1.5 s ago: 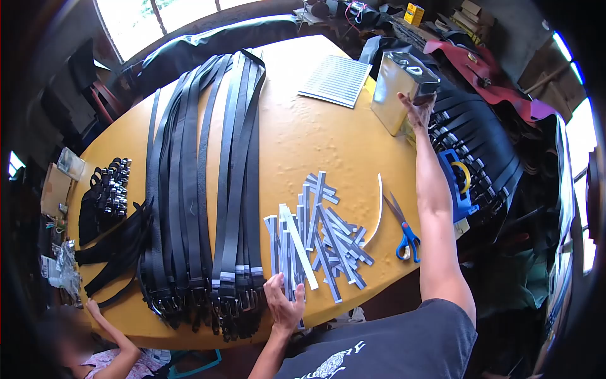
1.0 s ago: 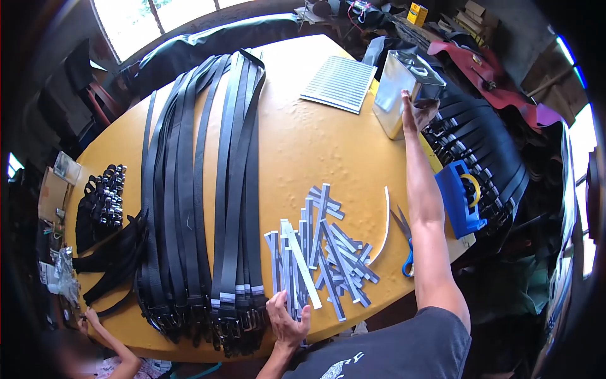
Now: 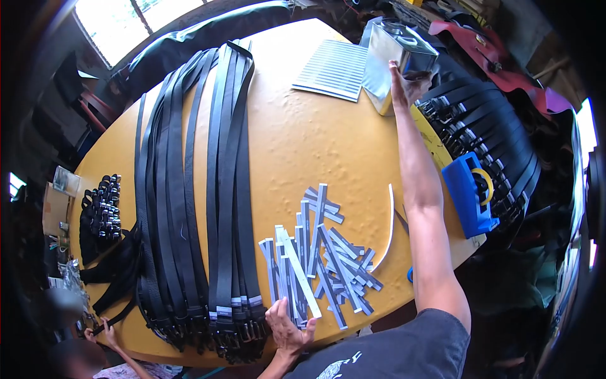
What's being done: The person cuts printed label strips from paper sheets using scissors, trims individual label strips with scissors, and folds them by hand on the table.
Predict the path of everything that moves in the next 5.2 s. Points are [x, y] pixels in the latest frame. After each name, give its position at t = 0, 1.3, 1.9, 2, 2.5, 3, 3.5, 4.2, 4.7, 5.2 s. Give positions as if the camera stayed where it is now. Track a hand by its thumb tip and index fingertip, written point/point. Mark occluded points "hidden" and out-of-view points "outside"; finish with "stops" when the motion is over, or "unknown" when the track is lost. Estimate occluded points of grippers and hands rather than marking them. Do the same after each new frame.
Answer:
rectangular metal can: [398, 65] [386, 87] stops
bunch of printed label strips: hidden hidden hidden hidden [296, 315] [283, 306] [277, 311] [264, 321] [293, 336] [307, 334]
left hand: [316, 320]/[285, 300] [294, 317]/[281, 301] [291, 314]/[280, 302] [291, 312]/[282, 304] [313, 326]/[314, 324] [301, 318]/[298, 316] [296, 320]/[293, 313] [283, 324]/[279, 319] [312, 338]/[305, 334] [284, 342]/[265, 327]
right hand: [389, 64]/[426, 71] [321, 327]/[329, 316] [309, 319]/[319, 303] [311, 317]/[319, 301] [326, 336]/[331, 322] [385, 340]/[386, 342] [391, 341]/[392, 345] [394, 330]/[397, 332] [358, 338]/[360, 326] [350, 329]/[348, 323]

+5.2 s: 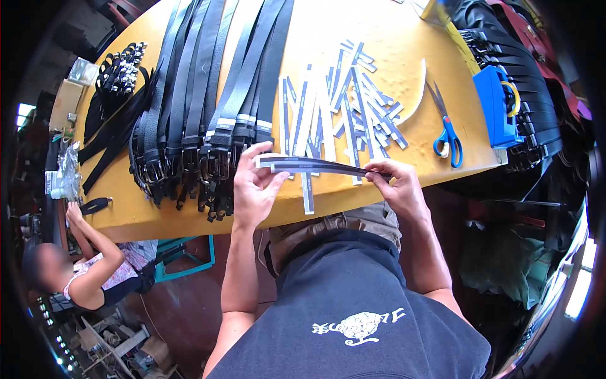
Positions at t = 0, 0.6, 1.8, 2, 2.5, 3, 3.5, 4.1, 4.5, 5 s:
bunch of printed label strips: [317, 166] [323, 180] [332, 201] [337, 183] [370, 172] [429, 146] [358, 170] [358, 166] [376, 167] [381, 163]
left hand: [286, 173]/[269, 143] [289, 189]/[285, 178] [303, 200]/[308, 196] [308, 192]/[313, 186] [322, 168]/[322, 168] [377, 155]/[360, 133] [338, 172]/[343, 160] [331, 173]/[338, 159] [338, 176]/[345, 165] [347, 173]/[356, 162]
right hand: [369, 175]/[367, 167] [367, 181]/[369, 174] [368, 212]/[364, 203] [370, 198]/[370, 190] [415, 176]/[412, 170] [448, 162]/[445, 157] [398, 168]/[397, 165] [395, 170]/[392, 162] [405, 170]/[410, 150] [401, 168]/[403, 143]

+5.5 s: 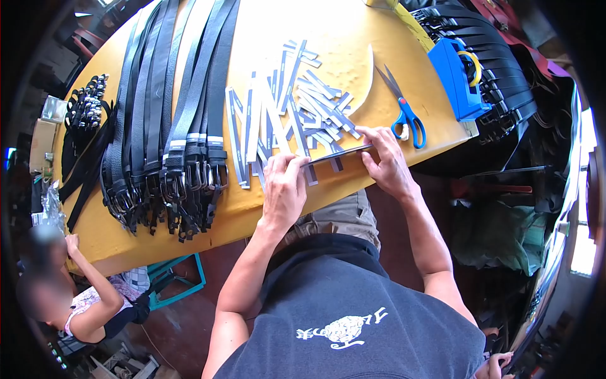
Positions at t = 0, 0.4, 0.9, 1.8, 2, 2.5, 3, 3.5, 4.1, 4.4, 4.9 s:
bunch of printed label strips: [335, 155] [332, 157] [306, 160] [275, 162] [272, 172] [266, 167] [254, 171] [276, 178] [273, 181] [272, 183] [276, 181]
left hand: [298, 170]/[305, 159] [298, 171]/[304, 162] [268, 160]/[262, 154] [228, 145]/[218, 128] [235, 137]/[230, 118] [246, 137]/[243, 119] [229, 150]/[224, 126] [246, 172]/[218, 143] [256, 161]/[252, 140] [252, 158]/[248, 140] [251, 166]/[254, 146]
right hand: [366, 153]/[359, 129] [366, 151]/[361, 141] [358, 167]/[354, 159] [326, 182]/[320, 183] [311, 198]/[304, 193] [286, 189]/[285, 196] [289, 197]/[283, 188] [304, 202]/[296, 203] [304, 213]/[296, 209] [302, 219]/[293, 215] [302, 198]/[295, 202]

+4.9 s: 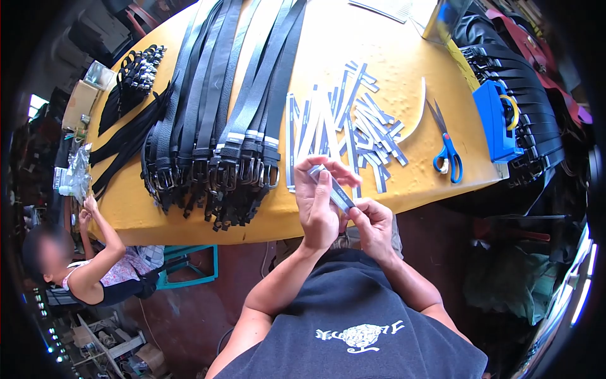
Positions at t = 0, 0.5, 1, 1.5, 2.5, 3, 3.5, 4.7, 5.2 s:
bunch of printed label strips: [333, 189] [330, 191] [325, 190] [334, 178] [348, 192] [336, 187] [350, 174] [381, 159] [381, 171]
blue-handled scissors: [447, 144] [447, 144] [447, 144] [447, 144] [447, 144] [447, 142] [452, 145] [463, 159] [393, 210]
left hand: [317, 171]/[322, 155] [319, 169]/[321, 157] [299, 166]/[300, 156] [310, 168]/[312, 140] [344, 199]/[349, 202] [344, 181]/[347, 195] [353, 174]/[353, 191] [377, 163]/[374, 180] [375, 175]/[372, 191]
right hand: [351, 209]/[344, 212] [344, 211]/[338, 213] [344, 208]/[343, 192] [353, 185]/[354, 183] [360, 190]/[356, 193] [450, 160]/[457, 158] [460, 167]/[462, 161] [463, 175]/[464, 167] [377, 245]/[383, 206]

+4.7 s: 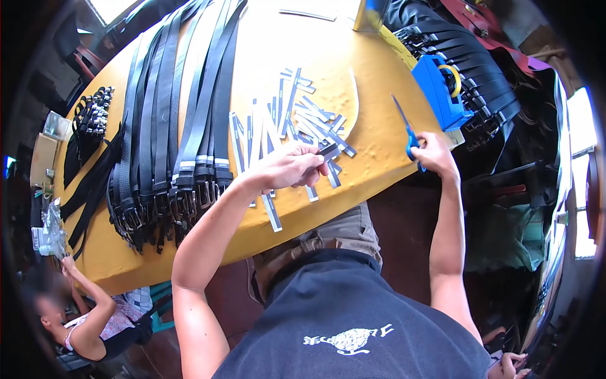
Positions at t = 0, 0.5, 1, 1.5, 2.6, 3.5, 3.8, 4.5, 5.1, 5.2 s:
bunch of printed label strips: [324, 154] [326, 166] [324, 170] [328, 169] [332, 170] stops
blue-handled scissors: [411, 135] [348, 199] [344, 192] [349, 186] [344, 189] stops
left hand: [321, 159]/[322, 176] [320, 171]/[321, 187] [316, 173]/[331, 179] [323, 171]/[335, 179] [328, 168]/[334, 181] [327, 169]/[331, 185] stops
right hand: [415, 151]/[414, 143] [340, 237]/[338, 198] [334, 226]/[335, 197] [337, 217]/[339, 188] [335, 224]/[337, 197] stops

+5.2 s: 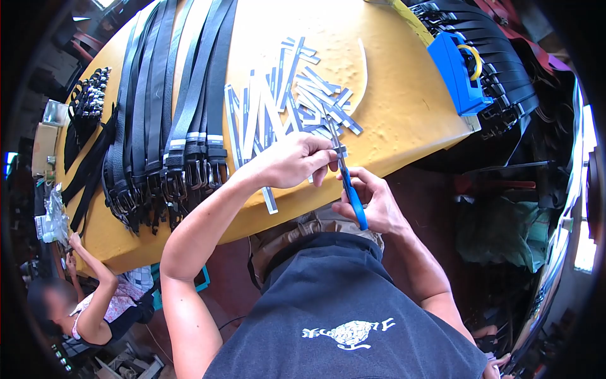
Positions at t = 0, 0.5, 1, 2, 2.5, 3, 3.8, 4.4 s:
bunch of printed label strips: [337, 153] [346, 155] [348, 151] [312, 129] [307, 129] [309, 129] [297, 135] [288, 139]
blue-handled scissors: [345, 175] [353, 175] [354, 170] [350, 129] [344, 125] [345, 125] [333, 118] [335, 108]
left hand: [331, 154]/[329, 171] [342, 155]/[338, 171] [344, 152]/[338, 167] [304, 109]/[324, 109] [293, 111]/[315, 109] [299, 112]/[320, 110] [312, 140]/[315, 133] [305, 140]/[309, 131]
right hand: [336, 209]/[337, 180] [340, 204]/[342, 176] [341, 198]/[341, 169] [317, 157]/[333, 132] [315, 153]/[328, 129] [316, 152]/[328, 126] [320, 150]/[325, 120] [318, 145]/[323, 114]

